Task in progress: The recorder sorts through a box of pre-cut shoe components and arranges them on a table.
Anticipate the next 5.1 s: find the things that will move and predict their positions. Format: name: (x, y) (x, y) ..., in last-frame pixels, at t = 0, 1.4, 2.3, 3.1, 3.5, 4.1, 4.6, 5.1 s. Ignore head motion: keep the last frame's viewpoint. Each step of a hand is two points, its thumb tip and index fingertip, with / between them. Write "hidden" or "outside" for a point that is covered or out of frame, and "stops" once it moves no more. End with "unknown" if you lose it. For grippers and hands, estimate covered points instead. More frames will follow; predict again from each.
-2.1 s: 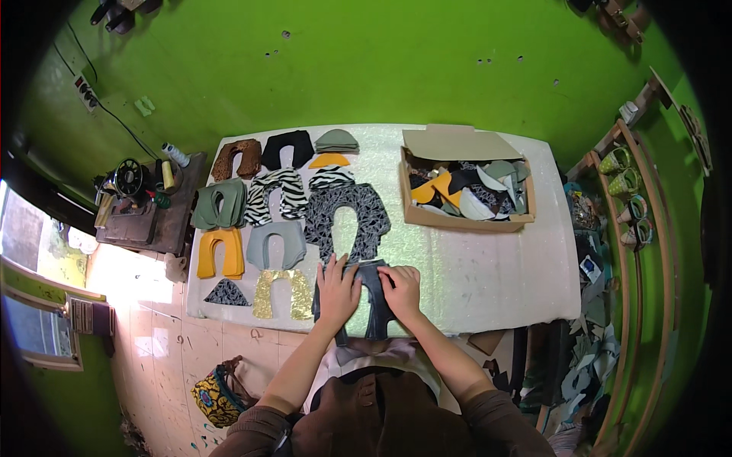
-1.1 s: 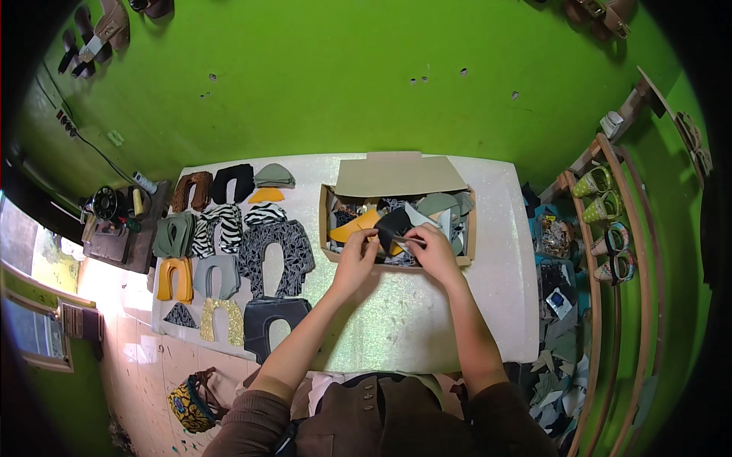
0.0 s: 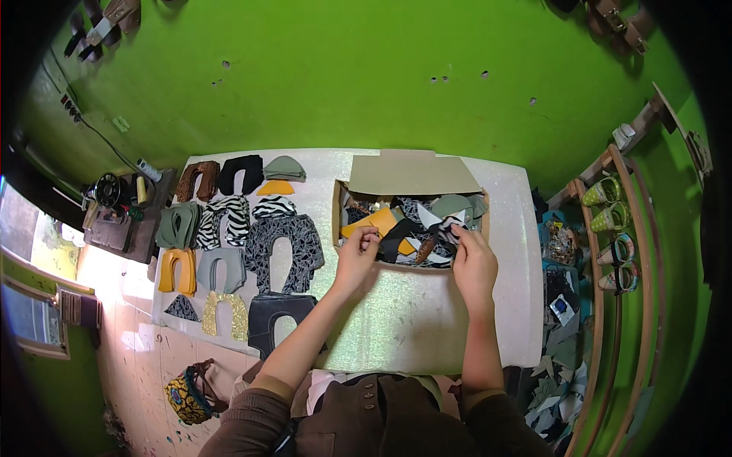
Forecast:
small zebra-print toe piece: (451, 227) (282, 203) stops
leopard-print U-shaped piece: (427, 248) (427, 248) (427, 248) (431, 228) (433, 216) (442, 217) (412, 212) (387, 216)
left hand: (379, 240)/(378, 229) (268, 213)/(270, 208) (276, 225)/(275, 208) (382, 235)/(385, 224) (375, 212)/(373, 208) (413, 235)/(419, 235) (379, 222)/(383, 221) (373, 212)/(373, 207)
right hand: (463, 243)/(455, 227) (298, 210)/(296, 204) (286, 225)/(284, 209) (414, 240)/(405, 212) (424, 200)/(413, 186) (447, 196)/(430, 180) (472, 207)/(460, 190) (404, 230)/(404, 223)

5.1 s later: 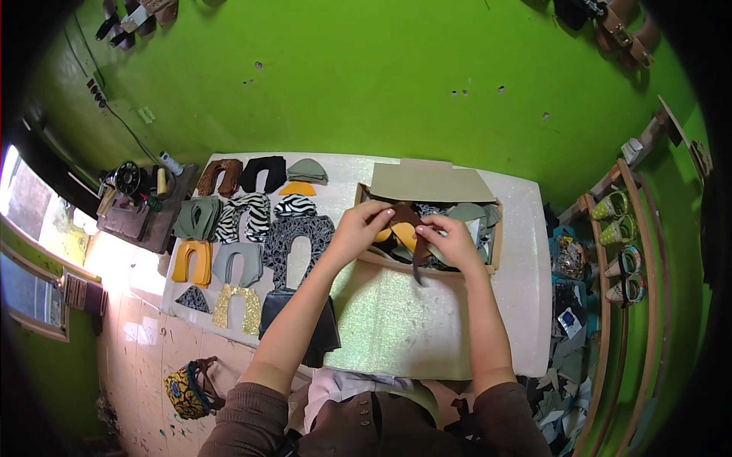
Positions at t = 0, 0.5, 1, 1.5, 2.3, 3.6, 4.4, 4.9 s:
leopard-print U-shaped piece: (404, 215) (337, 217) (257, 211) (218, 184) (219, 167) stops
yellow U-shaped piece: (404, 235) (404, 235) (404, 235) (404, 235) (404, 235) (400, 226) (403, 202) (408, 189)
left hand: (390, 213)/(390, 209) (316, 224)/(327, 223) (239, 217)/(248, 218) (204, 191)/(213, 189) (209, 173)/(209, 164) (374, 227)/(378, 218) (360, 206)/(383, 210) (382, 215)/(386, 214)
right hand: (418, 232)/(418, 226) (365, 218)/(363, 211) (278, 219)/(276, 215) (239, 184)/(239, 179) (233, 173)/(243, 159) (416, 253)/(415, 233) (415, 229)/(408, 230) (433, 215)/(422, 198)

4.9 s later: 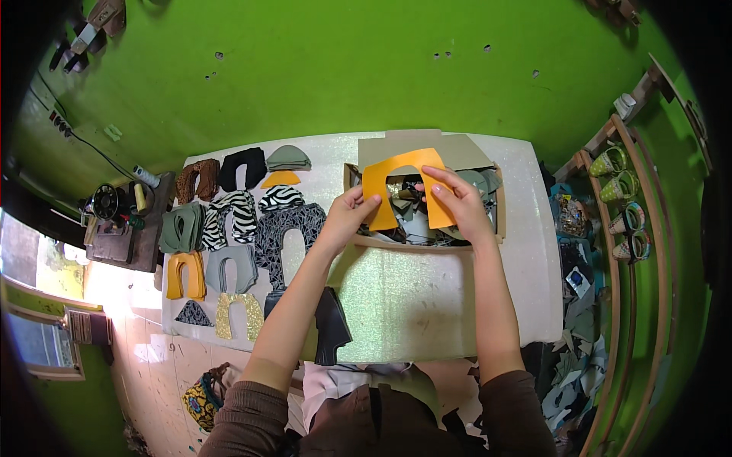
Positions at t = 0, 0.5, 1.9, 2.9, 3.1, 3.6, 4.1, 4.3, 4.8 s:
yellow U-shaped piece: (405, 163) (349, 174) (193, 262) (191, 260) (192, 260) (190, 258) stops
left hand: (378, 196)/(383, 193) (325, 220)/(330, 210) (186, 289)/(189, 281) (196, 277)/(177, 261) (197, 282)/(178, 261) (198, 279)/(187, 261) (194, 273)/(189, 259) (206, 283)/(203, 266) (294, 278)/(293, 256)
right hand: (435, 189)/(421, 172) (377, 211)/(366, 186) (217, 277)/(218, 256) (200, 286)/(210, 261) (203, 287)/(209, 262) (198, 281)/(199, 261) (197, 278)/(198, 261) (210, 288)/(206, 278) (296, 277)/(297, 267)

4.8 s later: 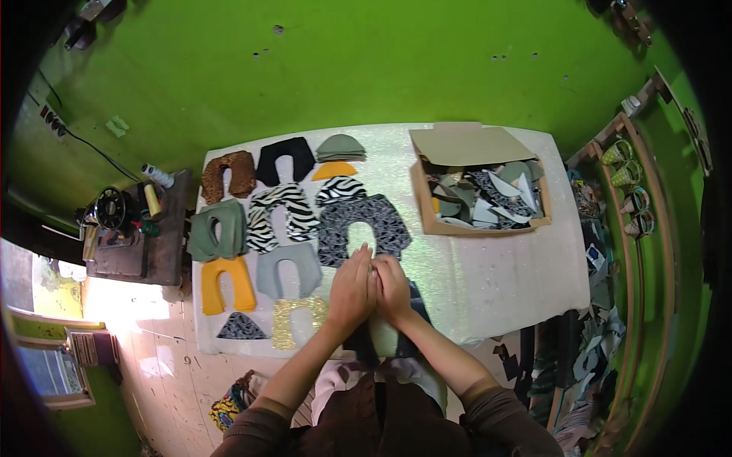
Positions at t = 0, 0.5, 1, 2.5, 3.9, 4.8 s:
small yellow toe piece: hidden (434, 205) (427, 207) hidden (337, 172) (335, 170)
left hand: (374, 273)/(370, 250) (427, 221)/(414, 198) (426, 213)/(413, 187) (462, 212)/(447, 190) (322, 181)/(324, 174) (319, 194)/(320, 189)
right hand: (375, 271)/(374, 261) (447, 190)/(441, 182) (431, 210)/(424, 193) (476, 174)/(478, 166) (355, 170)/(349, 168) (350, 180)/(349, 174)

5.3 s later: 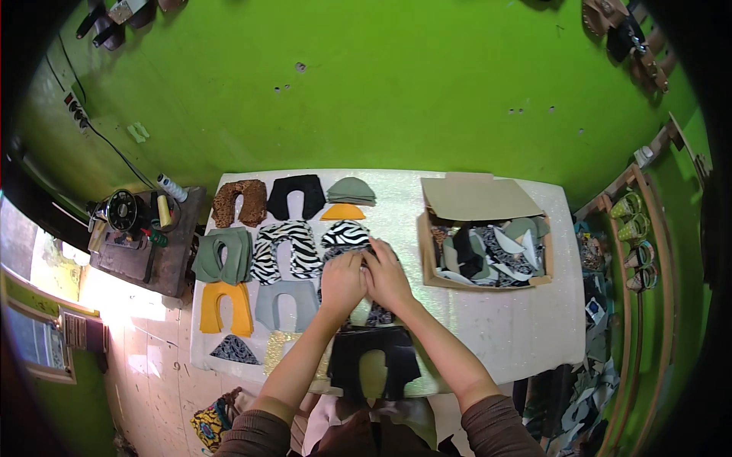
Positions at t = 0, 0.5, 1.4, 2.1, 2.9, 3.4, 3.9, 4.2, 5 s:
black U-shaped piece: (464, 249) (464, 249) (473, 264) (462, 254) (351, 248) (302, 229) (296, 187) stops
left hand: (361, 269)/(361, 255) (437, 272)/(436, 260) (460, 266)/(466, 248) (431, 243)/(429, 248) (324, 245)/(332, 251) (282, 229)/(288, 232) (281, 193)/(279, 193) (278, 195)/(276, 188) (290, 208)/(290, 192)
right hand: (368, 269)/(366, 250) (453, 266)/(452, 249) (473, 256)/(470, 255) (482, 263)/(478, 255) (381, 244)/(378, 238) (329, 226)/(321, 221) (321, 204)/(310, 185) (320, 201)/(311, 184) (307, 207)/(307, 194)

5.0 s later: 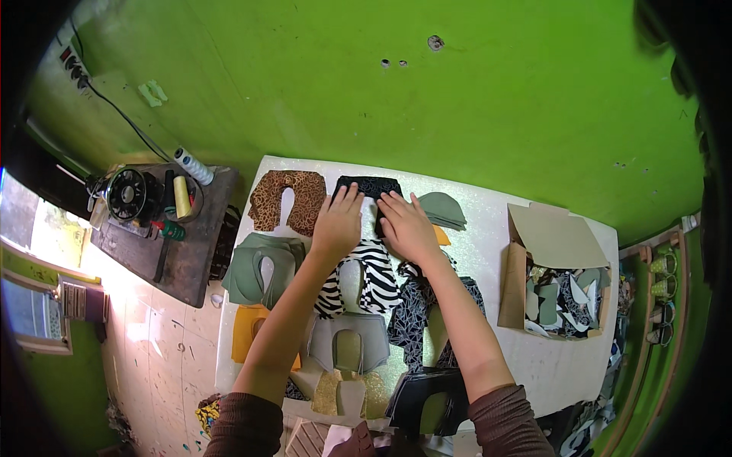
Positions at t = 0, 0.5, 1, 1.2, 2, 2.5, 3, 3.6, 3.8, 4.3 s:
olive green U-shaped piece: (548, 303) (548, 303) (548, 303) (548, 303) (524, 296) (540, 292) (559, 286) (539, 314) (517, 320) (470, 332)
left hand: (357, 216)/(359, 195) (415, 290)/(418, 273) (509, 316)/(515, 300) (524, 316)/(527, 300) (515, 300)/(521, 286) (533, 299)/(529, 288) (551, 287)/(550, 281) (515, 317)/(519, 307) (480, 329)/(492, 316) (433, 340)/(449, 326)
right hand: (383, 221)/(382, 203) (437, 301)/(434, 291) (513, 327)/(513, 319) (533, 325)/(530, 318) (514, 304)/(516, 279) (534, 294)/(532, 281) (563, 303)/(575, 277) (556, 320)/(545, 314) (542, 322)/(529, 314) (509, 333)/(489, 331)

